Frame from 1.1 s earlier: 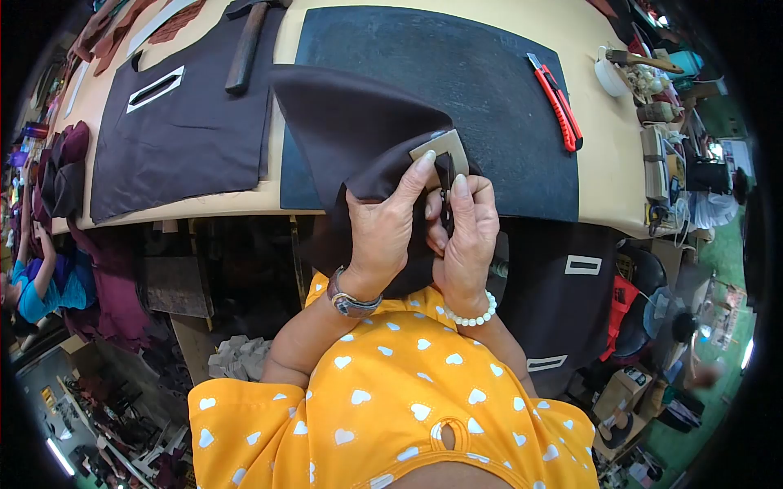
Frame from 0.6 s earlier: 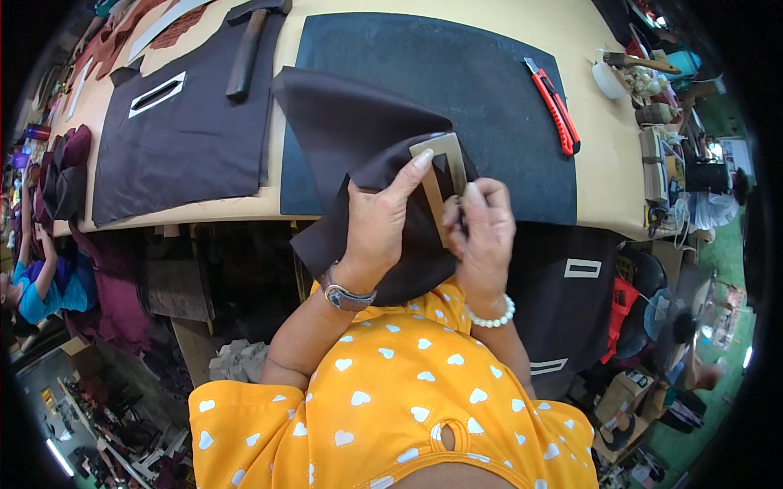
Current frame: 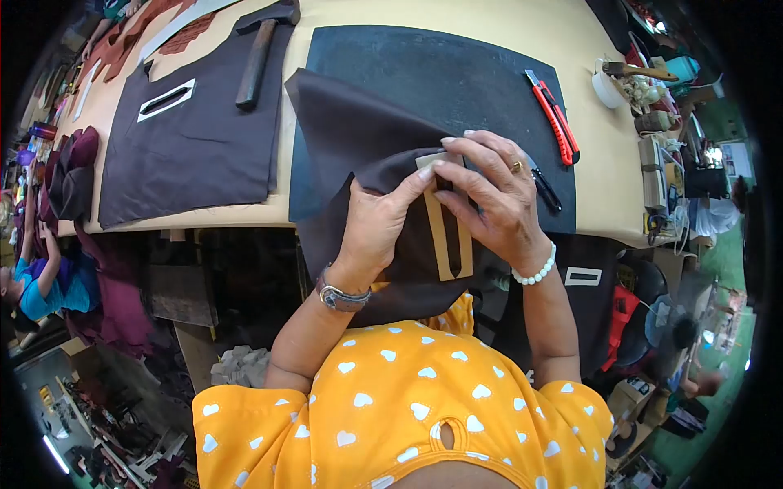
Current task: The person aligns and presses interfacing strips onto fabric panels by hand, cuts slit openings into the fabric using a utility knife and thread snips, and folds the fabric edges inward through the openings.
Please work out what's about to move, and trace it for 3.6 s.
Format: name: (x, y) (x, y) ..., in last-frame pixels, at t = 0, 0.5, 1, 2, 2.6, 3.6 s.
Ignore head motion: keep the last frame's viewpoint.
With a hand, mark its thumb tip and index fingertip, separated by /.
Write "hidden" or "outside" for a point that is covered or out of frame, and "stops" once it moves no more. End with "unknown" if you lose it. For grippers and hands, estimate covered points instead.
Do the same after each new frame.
dark brown fabric panel with beige interfacing frame: (389, 175) (387, 184) (378, 170) (349, 175) (344, 161) (340, 155)
left hand: (431, 172)/(429, 155) (431, 197)/(438, 176) (410, 161)/(413, 142) (425, 194)/(429, 185) (404, 196)/(416, 187) (354, 196)/(341, 184)
right hand: (447, 189)/(448, 170) (447, 177)/(454, 168) (443, 199)/(453, 163) (468, 194)/(466, 163) (464, 187)/(472, 152) (398, 184)/(414, 128)

